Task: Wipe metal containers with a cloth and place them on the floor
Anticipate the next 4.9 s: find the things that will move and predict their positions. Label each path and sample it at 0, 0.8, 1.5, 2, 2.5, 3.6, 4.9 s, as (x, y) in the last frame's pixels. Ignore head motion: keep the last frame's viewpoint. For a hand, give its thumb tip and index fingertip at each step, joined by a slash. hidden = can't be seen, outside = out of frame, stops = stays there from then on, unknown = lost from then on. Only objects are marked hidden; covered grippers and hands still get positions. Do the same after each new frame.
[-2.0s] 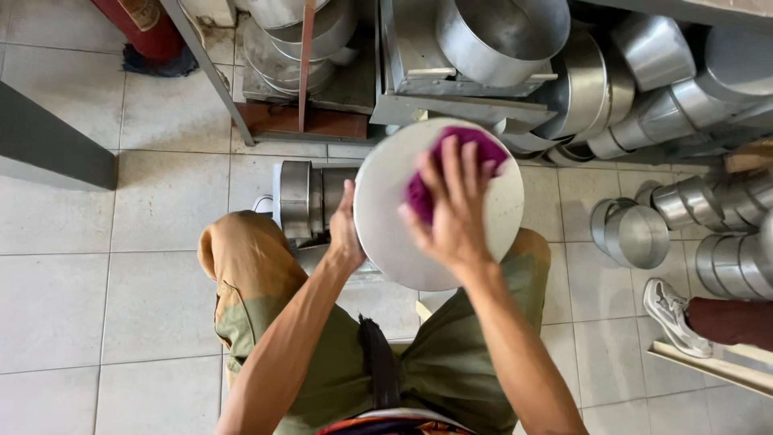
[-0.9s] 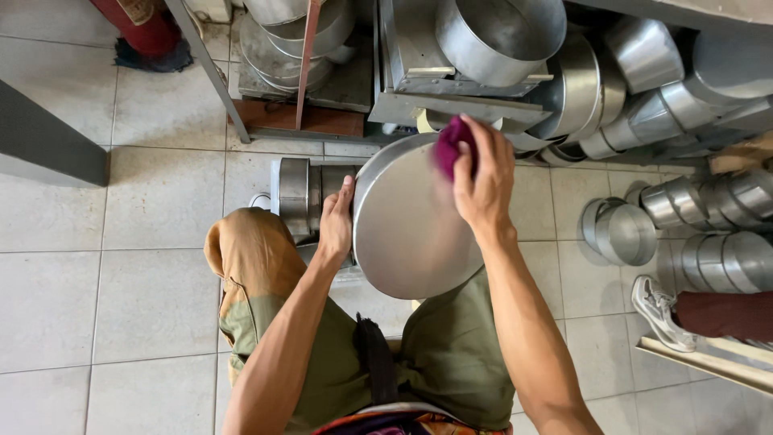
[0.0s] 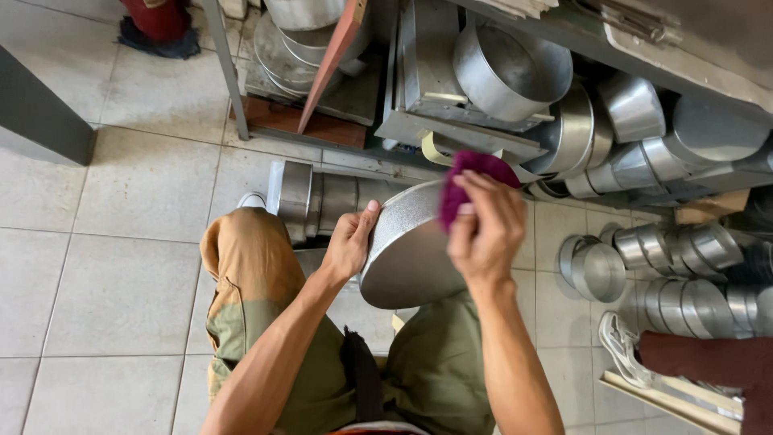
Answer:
round aluminium cake pan: (429, 243) (427, 248) (413, 223) (406, 236) (401, 227) (394, 235) (413, 237)
magenta cloth: (473, 184) (471, 194) (495, 231) (467, 242) (388, 243) (432, 226) (473, 245)
left hand: (377, 209)/(374, 247) (365, 214)/(360, 253) (332, 202)/(336, 234) (364, 214)/(367, 223) (384, 212)/(361, 250) (374, 198)/(353, 244) (371, 219)/(375, 218)
right hand: (460, 211)/(451, 189) (443, 226)/(440, 206) (504, 232)/(494, 222) (471, 223)/(460, 235) (390, 237)/(397, 241) (436, 225)/(423, 224) (473, 220)/(466, 246)

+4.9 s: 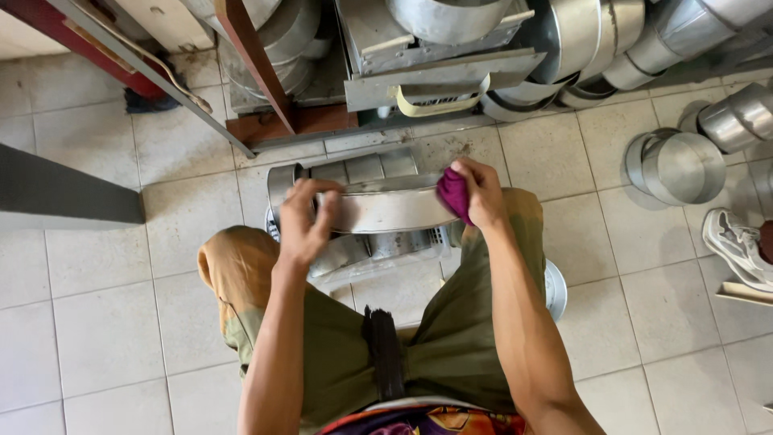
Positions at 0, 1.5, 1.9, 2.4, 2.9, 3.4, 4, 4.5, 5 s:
round aluminium cake pan: (386, 207) (362, 189) (370, 195) (387, 188) (379, 184) (400, 197) (371, 189) (402, 187) (370, 177)
magenta cloth: (454, 195) (424, 162) (425, 151) (370, 146) (463, 158) (462, 174) (409, 150) (382, 171) (433, 133)
left hand: (337, 202)/(345, 199) (306, 182)/(310, 219) (300, 191)/(303, 223) (313, 185)/(328, 214) (300, 200)/(317, 201) (364, 201)/(351, 225) (335, 198)/(332, 230) (345, 196)/(349, 224) (285, 184)/(308, 190)
right hand: (447, 168)/(447, 198) (427, 163)/(416, 143) (434, 187)/(428, 147) (352, 179)/(352, 154) (467, 140)/(457, 155) (455, 154)/(442, 163) (420, 156)/(409, 141) (355, 223)/(358, 192) (446, 127)/(435, 120)

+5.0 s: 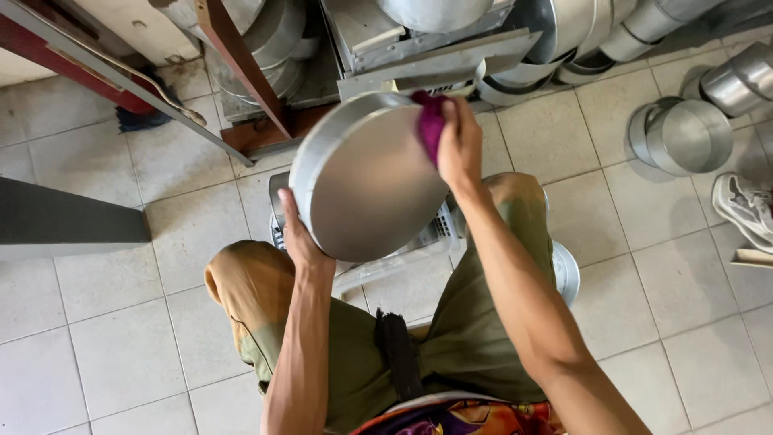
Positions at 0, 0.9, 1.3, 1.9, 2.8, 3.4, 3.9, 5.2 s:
round aluminium cake pan: (371, 176) (401, 156) (371, 167) (400, 175) (424, 123) (392, 184) (419, 202) (390, 182)
magenta cloth: (431, 126) (499, 159) (496, 136) (359, 127) (416, 196) (482, 139) (389, 144) (329, 232)
left hand: (284, 192)/(308, 195) (289, 188)/(315, 181) (285, 190)/(308, 183) (309, 201)/(335, 182) (322, 187)/(322, 159) (329, 201)/(317, 155) (352, 198)/(350, 159) (296, 183)/(304, 149)
right hand: (445, 119)/(433, 112) (502, 147)/(477, 141) (528, 140)/(505, 132) (329, 171)/(336, 113) (411, 211)/(434, 203) (505, 155)/(504, 130) (397, 158)/(410, 127) (349, 243)/(314, 238)

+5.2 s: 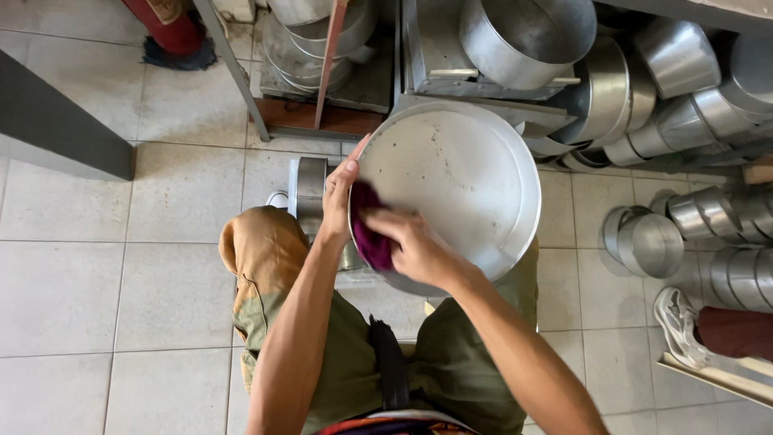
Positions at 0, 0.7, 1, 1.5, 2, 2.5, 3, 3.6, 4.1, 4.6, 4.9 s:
round aluminium cake pan: (444, 197) (462, 211) (419, 164) (437, 159) (453, 199) (469, 206) (466, 186) (454, 176) (510, 175) (516, 209) (486, 179)
magenta cloth: (371, 225) (421, 162) (389, 250) (392, 229) (429, 218) (407, 175) (394, 215) (424, 242) (441, 212) (500, 144) (415, 215)
left hand: (360, 169)/(374, 142) (394, 184)/(401, 161) (323, 164)/(329, 130) (376, 177)/(358, 133) (382, 170)/(391, 142) (395, 176)/(407, 149) (398, 176)/(402, 142) (380, 150)/(385, 119) (446, 183)/(426, 133) (444, 177)/(448, 144) (407, 154)/(412, 118)
right hand: (385, 240)/(356, 225) (411, 185)/(421, 153) (400, 269)/(396, 264) (393, 255)/(388, 232) (448, 230)/(446, 209) (385, 202)/(400, 167) (397, 242)/(387, 196) (433, 287)/(408, 264) (419, 243)/(418, 211) (474, 167)/(505, 136) (424, 245)/(405, 218)

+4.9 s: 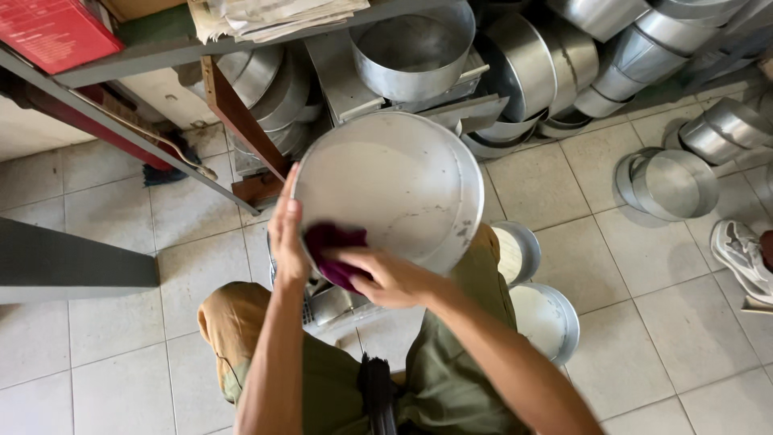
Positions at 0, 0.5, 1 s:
magenta cloth: (336, 254) (411, 246) (431, 219)
right hand: (352, 278)/(329, 259) (421, 274)/(403, 267) (436, 253)/(423, 245)

